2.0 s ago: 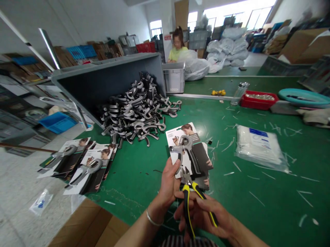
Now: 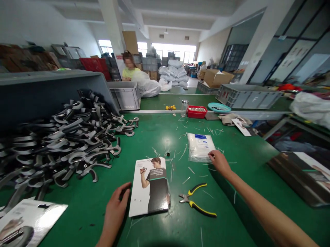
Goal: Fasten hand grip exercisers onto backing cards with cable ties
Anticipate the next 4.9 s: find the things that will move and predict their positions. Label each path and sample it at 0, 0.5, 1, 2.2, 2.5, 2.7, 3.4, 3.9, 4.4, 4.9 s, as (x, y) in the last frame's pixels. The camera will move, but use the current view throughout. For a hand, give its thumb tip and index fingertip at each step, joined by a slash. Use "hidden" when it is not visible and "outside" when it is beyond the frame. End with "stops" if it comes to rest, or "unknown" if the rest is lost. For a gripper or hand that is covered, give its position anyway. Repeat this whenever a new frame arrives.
printed backing card: (150, 186) (150, 186) (150, 186) (150, 186) (150, 186) (150, 186) (122, 195) (118, 195) (105, 193) (112, 193)
white cable tie: hidden hidden hidden hidden hidden hidden (164, 176) (140, 176) (134, 176) (131, 180)
left hand: (129, 191)/(130, 185) (132, 193)/(135, 189) (132, 193)/(135, 189) (131, 194)/(135, 190) (128, 194)/(132, 191) (126, 188)/(129, 185) (120, 192)/(122, 187) (121, 192)/(123, 185) (111, 193)/(117, 186) (119, 194)/(120, 186)
right hand: (210, 156)/(207, 155) (205, 155)/(203, 149) (206, 153)/(202, 151) (193, 155)/(193, 158) (203, 167)/(204, 165) (197, 181)/(194, 180) (164, 174)/(166, 176) (138, 176)/(140, 175) (130, 178)/(131, 177) (127, 183)/(127, 183)

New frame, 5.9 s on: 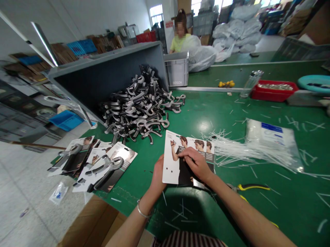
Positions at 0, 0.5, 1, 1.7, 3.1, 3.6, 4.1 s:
printed backing card: (178, 159) (176, 158) (187, 160) (181, 154) (189, 176) (196, 182) (196, 181)
white cable tie: (180, 154) (178, 155) (192, 156) hidden hidden hidden hidden
white cable tie: hidden hidden hidden (235, 156) (193, 149) (185, 153) (184, 153)
left hand: (174, 163)/(178, 161) (172, 160)/(172, 155) (172, 164)/(171, 158) (167, 154)/(166, 151) (174, 154)/(178, 158) (173, 185)/(181, 185) (173, 170)/(179, 168)
right hand: (186, 156)/(179, 156) (180, 157)/(177, 156) (201, 151)/(199, 151) (236, 155)/(236, 156) (188, 152)/(188, 152) (183, 158)/(183, 158) (182, 158)/(182, 157)

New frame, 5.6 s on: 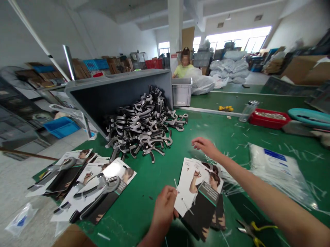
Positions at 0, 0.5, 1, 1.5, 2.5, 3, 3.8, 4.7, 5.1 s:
printed backing card: (197, 197) (195, 183) (214, 200) stops
grey and black hand gripper: (178, 125) (178, 126) (215, 134) (202, 214) (209, 198) (211, 196) (212, 196) (206, 187) (204, 190)
white cable tie: (179, 194) (193, 206) (193, 206) hidden hidden hidden hidden (198, 201) (193, 200)
left hand: (178, 189)/(178, 194) (180, 197)/(180, 202) (170, 175)/(172, 171) (194, 189)/(201, 179) (195, 176)/(200, 174) (203, 180)/(204, 181) (203, 181)/(203, 182) (194, 206)/(192, 203) (189, 201)/(189, 202)
right hand: (195, 144)/(192, 143) (180, 135)/(181, 130) (223, 133)/(222, 137) (219, 198)/(207, 194) (212, 201)/(207, 193) (207, 181)/(206, 184) (204, 182)/(204, 185) (204, 206)/(204, 207) (200, 201)/(202, 204)

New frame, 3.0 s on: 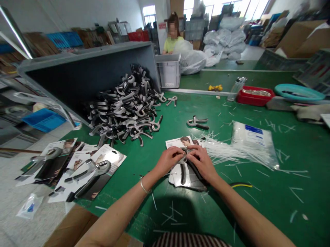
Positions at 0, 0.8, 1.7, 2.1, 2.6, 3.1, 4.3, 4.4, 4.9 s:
printed backing card: (184, 168) (184, 168) (184, 168) (184, 168) (184, 168) (184, 168) (184, 168) (184, 168) (174, 166)
grey and black hand gripper: (187, 166) (187, 166) (183, 159) (180, 160) (182, 159) (182, 159) (181, 160) (182, 158) (176, 162)
left hand: (184, 155)/(186, 156) (184, 156)/(185, 157) (176, 176)/(175, 174) (171, 173)/(172, 174) (177, 172)/(178, 173) (178, 173)/(179, 175) (177, 177)/(176, 171) (174, 175)/(173, 172) (171, 162)/(173, 158)
right hand: (188, 155)/(187, 158) (186, 156)/(185, 160) (184, 176)/(185, 176) (181, 172)/(182, 174) (183, 172)/(183, 175) (182, 172)/(183, 177) (181, 173)/(180, 176) (187, 173)/(186, 175) (238, 198)/(233, 192)

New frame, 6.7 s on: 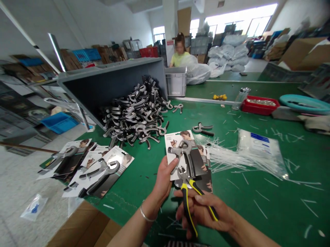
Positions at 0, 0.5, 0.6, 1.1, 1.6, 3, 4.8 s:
yellow and black cutting pliers: (190, 192) (202, 222) (227, 200) (248, 191) stops
printed backing card: (185, 155) (167, 156) (159, 158) (118, 173) stops
printed backing card: (203, 172) (203, 172) (203, 172) (203, 172) (188, 151) (169, 159) (173, 155)
grey and black hand gripper: (184, 154) (167, 155) (159, 158) (116, 174) stops
white cable tie: hidden hidden hidden hidden (225, 158) (180, 159) (176, 162)
left hand: (178, 158)/(178, 154) (168, 158)/(167, 155) unknown
right hand: (197, 198)/(178, 195) (205, 233)/(197, 221) (229, 215)/(222, 202) (224, 163)/(222, 166) (223, 152)/(224, 155) (179, 160)/(176, 160) (175, 163)/(176, 165)

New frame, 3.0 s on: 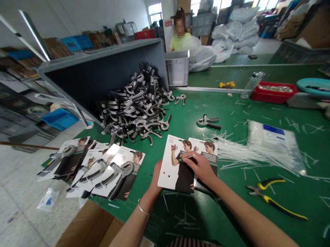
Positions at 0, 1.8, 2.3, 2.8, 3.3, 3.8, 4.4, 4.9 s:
printed backing card: (177, 164) (177, 164) (189, 164) (186, 155) (196, 185) (196, 187) (202, 195) (194, 197)
white cable tie: hidden hidden hidden (236, 163) (209, 162) (188, 164) (191, 158) (186, 162)
left hand: (174, 165)/(173, 165) (166, 160)/(169, 155) (183, 164)/(182, 160) (170, 156)/(169, 151) (176, 162)/(178, 163) (183, 161)/(185, 162) (181, 177)/(181, 174) (176, 177)/(181, 176)
right hand: (185, 159)/(182, 159) (182, 162)/(182, 164) (236, 171)/(235, 169) (239, 163)/(239, 164) (216, 156)/(215, 158) (197, 164)/(194, 161) (188, 163)/(190, 163) (185, 166)/(185, 165)

